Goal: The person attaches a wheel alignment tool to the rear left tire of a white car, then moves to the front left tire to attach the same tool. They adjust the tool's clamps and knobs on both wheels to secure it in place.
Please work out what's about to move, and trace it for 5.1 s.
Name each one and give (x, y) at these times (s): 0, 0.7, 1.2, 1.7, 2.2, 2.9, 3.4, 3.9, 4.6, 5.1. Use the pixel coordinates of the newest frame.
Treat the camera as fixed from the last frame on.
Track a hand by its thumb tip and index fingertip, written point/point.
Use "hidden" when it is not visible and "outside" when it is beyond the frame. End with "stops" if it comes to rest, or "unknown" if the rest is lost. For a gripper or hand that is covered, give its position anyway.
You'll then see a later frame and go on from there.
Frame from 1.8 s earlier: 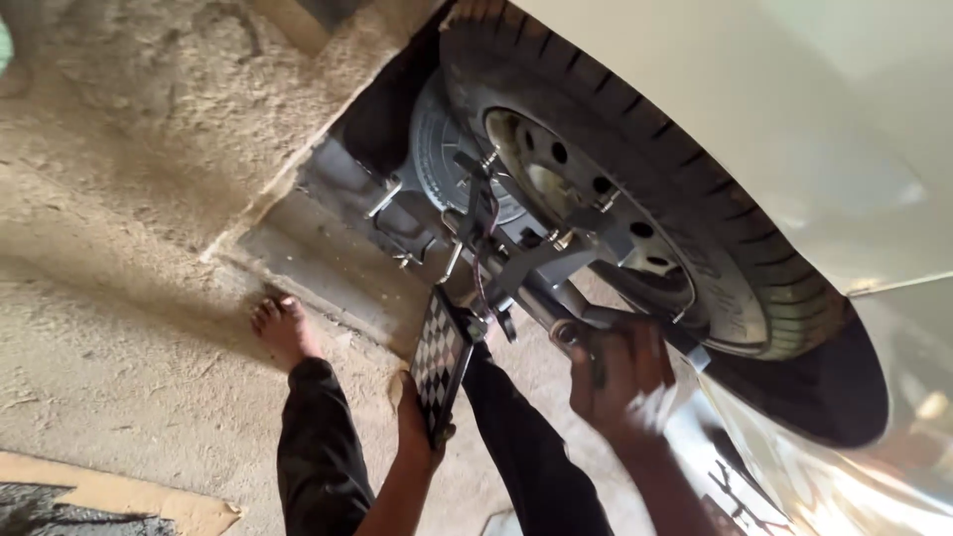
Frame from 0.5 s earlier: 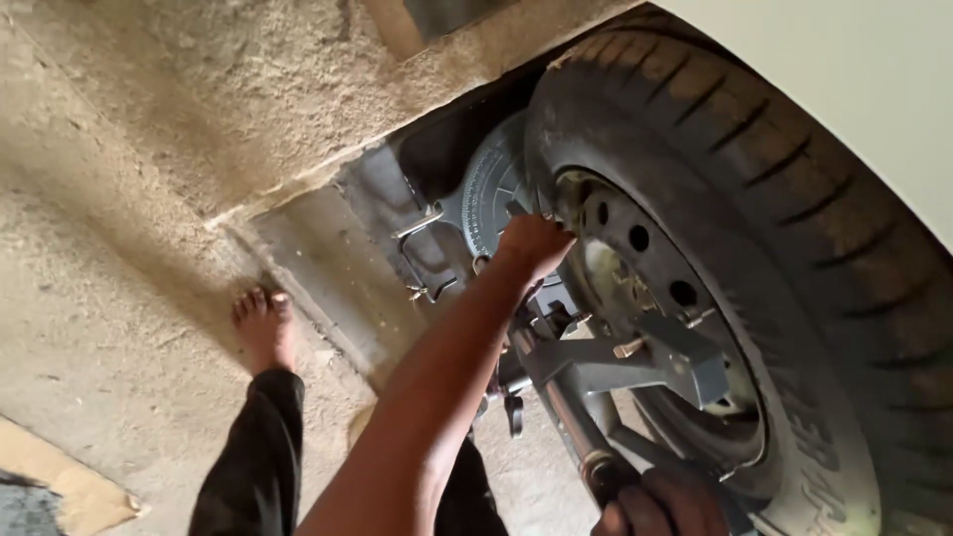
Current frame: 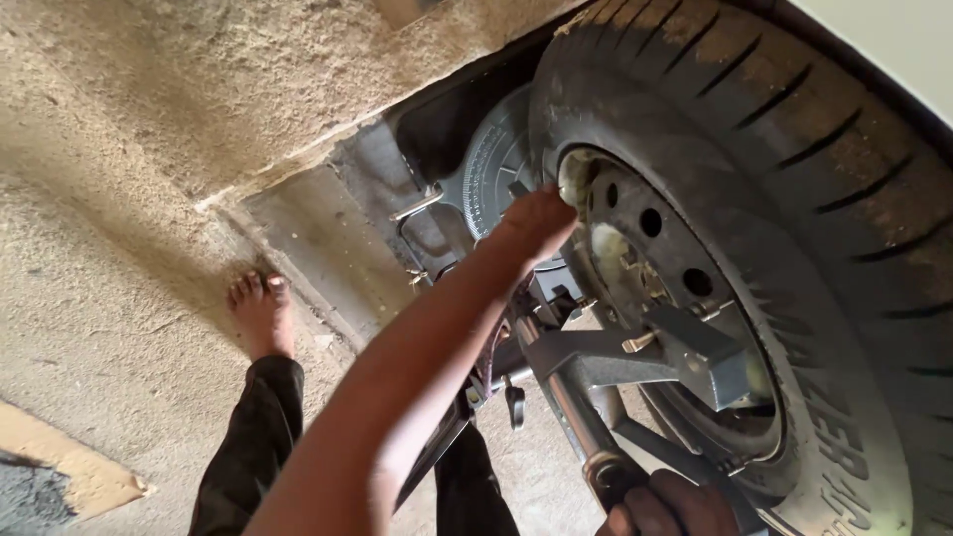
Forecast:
grey metal wheel alignment clamp: (573, 372) (604, 366) (613, 354) (617, 365) (624, 363) (596, 316) (629, 297) (672, 277) (697, 258) (637, 272)
checkerboard alignment target plate: (444, 439) (444, 439) (444, 439) hidden hidden (476, 384) (486, 365) (491, 344) (503, 331) (484, 333)
purple cord with wire hook: (496, 335) (537, 382) (581, 315) (704, 338) (710, 337) (647, 232) stops
left hand: (547, 231)/(549, 223) (522, 314)/(528, 307) (565, 284)/(567, 270) (673, 310)/(697, 294) (615, 311)/(621, 273) (416, 380)/(467, 394) (429, 364)/(478, 378) (432, 339)/(480, 356) (444, 323)/(495, 343) (421, 331)/(478, 355)
right hand: (628, 499)/(646, 497) (663, 483)/(673, 481) (679, 474)/(687, 465) (679, 490)/(687, 480) (691, 487)/(699, 479) (707, 471)/(743, 468) (566, 313)/(542, 309) (671, 348)/(655, 344) (713, 373)/(693, 356) (756, 374)/(744, 346)

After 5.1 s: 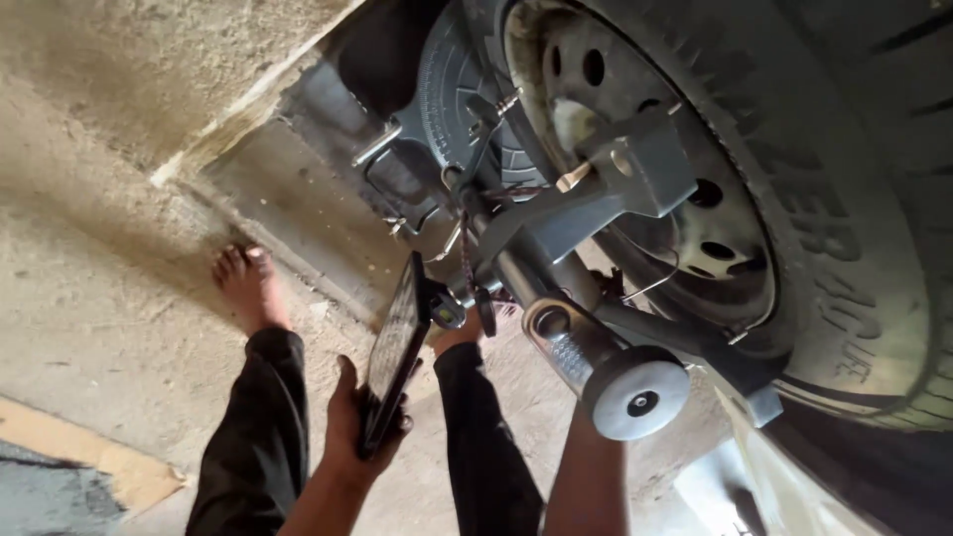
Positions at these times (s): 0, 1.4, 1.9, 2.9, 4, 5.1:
grey metal wheel alignment clamp: (536, 253) (515, 231) (530, 232) (526, 235) (543, 232) (552, 230)
checkerboard alignment target plate: (395, 354) (422, 326) (436, 324) (431, 322) (436, 315) (438, 313)
left hand: (336, 364)/(401, 371) (387, 355)/(415, 359) (409, 356)/(423, 348) (396, 354)/(419, 348) (400, 347)/(422, 339) (397, 344)/(421, 338)
right hand: (652, 324)/(639, 300) (471, 309)/(480, 277) (491, 304)/(482, 273) (473, 279)/(476, 285) (490, 302)/(479, 277) (489, 269)/(502, 275)

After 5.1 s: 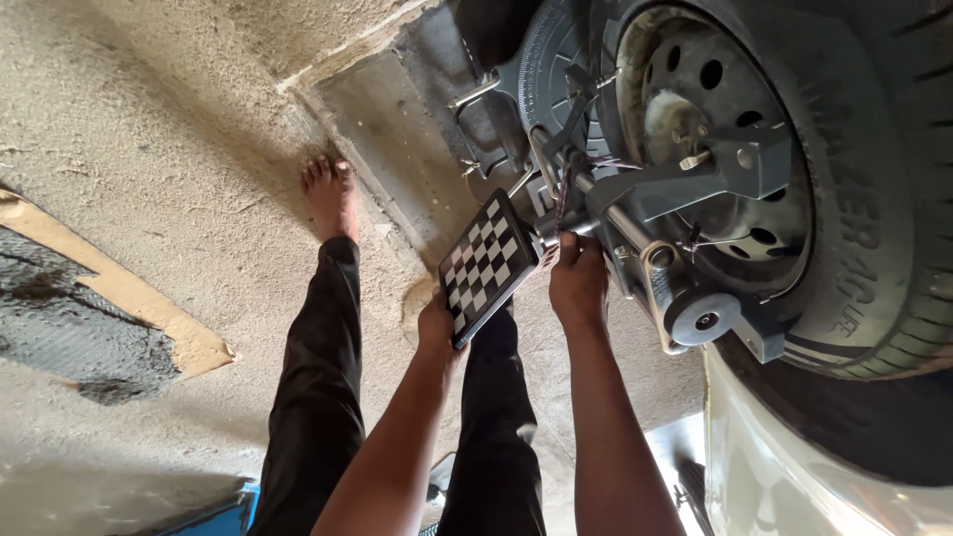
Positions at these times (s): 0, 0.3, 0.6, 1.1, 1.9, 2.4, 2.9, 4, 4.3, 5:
grey metal wheel alignment clamp: (625, 211) (632, 208) (641, 212) (638, 224) (612, 219) (573, 95) (540, 82) (560, 73) (552, 113) (583, 111)
checkerboard alignment target plate: (485, 268) (490, 266) (493, 267) (496, 280) (481, 291) outside stops
left hand: (436, 289)/(459, 290) (440, 287)/(463, 285) (444, 289)/(467, 288) (447, 297)/(467, 298) (376, 305)/(414, 315) (408, 222)/(382, 169) (482, 121)/(488, 102) (513, 152)/(530, 125) (517, 180)/(540, 154) (543, 196)/(569, 167)
right hand: (567, 229)/(570, 241) (574, 225)/(564, 250) (581, 226)/(567, 252) (570, 266)/(576, 266) (637, 258)/(656, 264) (552, 216)/(603, 125) (513, 169)/(629, 122) (613, 134)/(638, 185) (609, 280)/(570, 185) (601, 190)/(625, 192)

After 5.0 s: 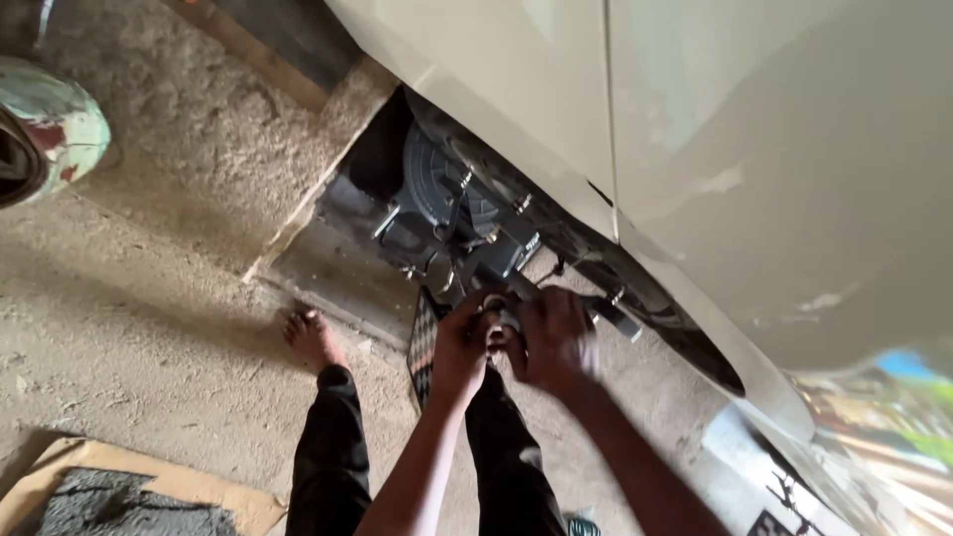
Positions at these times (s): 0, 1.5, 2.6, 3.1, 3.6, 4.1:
grey metal wheel alignment clamp: (499, 272) (513, 270) (519, 255) (517, 280) stops
left hand: (498, 313)/(507, 292) (515, 312)/(495, 279) (434, 404)/(426, 381) (523, 314)/(517, 288) (517, 311)/(515, 291) (523, 306)/(518, 285)
right hand: (513, 320)/(527, 312) (543, 352)/(583, 319) (564, 332)/(585, 317) (541, 345)/(550, 301) (534, 355)/(574, 294) (538, 343)/(572, 292)

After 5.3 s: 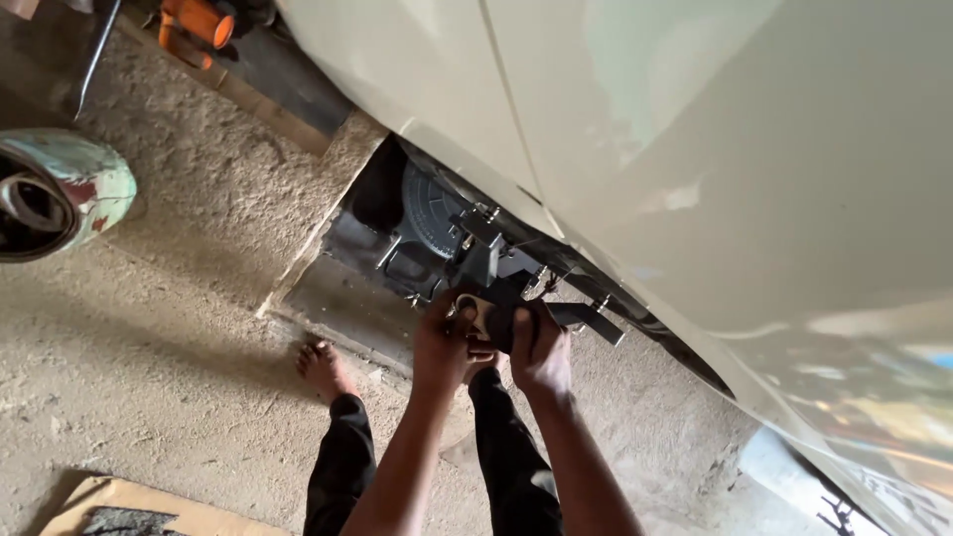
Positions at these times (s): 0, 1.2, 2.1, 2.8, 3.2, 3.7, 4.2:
grey metal wheel alignment clamp: (484, 280) (486, 273) (517, 282) (525, 283) (523, 278) (530, 276) (544, 290)
left hand: (471, 310)/(473, 291) (479, 312)/(486, 299) (531, 308)/(532, 300) (539, 309)/(541, 298) (542, 306)/(545, 297) (543, 309)/(525, 285) (458, 398)/(445, 401)
right hand: (522, 309)/(515, 316) (532, 313)/(517, 317) (555, 358)/(557, 311) (548, 344)/(556, 315) (544, 319)/(556, 313) (559, 347)/(602, 322) (536, 387)/(545, 361)

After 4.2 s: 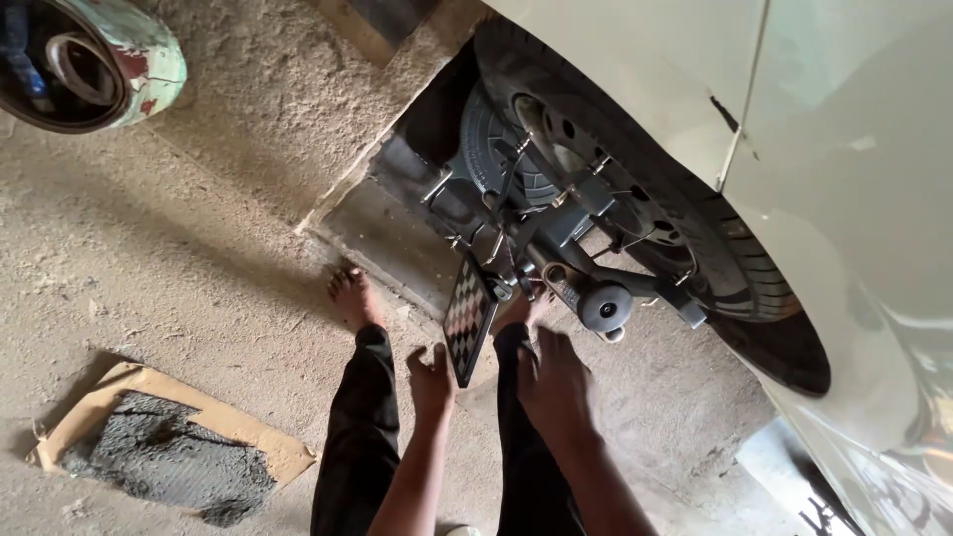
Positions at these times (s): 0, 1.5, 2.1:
left hand: (436, 345)/(422, 346) (441, 344)/(468, 353) (447, 341)/(470, 353)
right hand: (526, 351)/(540, 324) (516, 274)/(519, 264) (519, 277)/(516, 263)

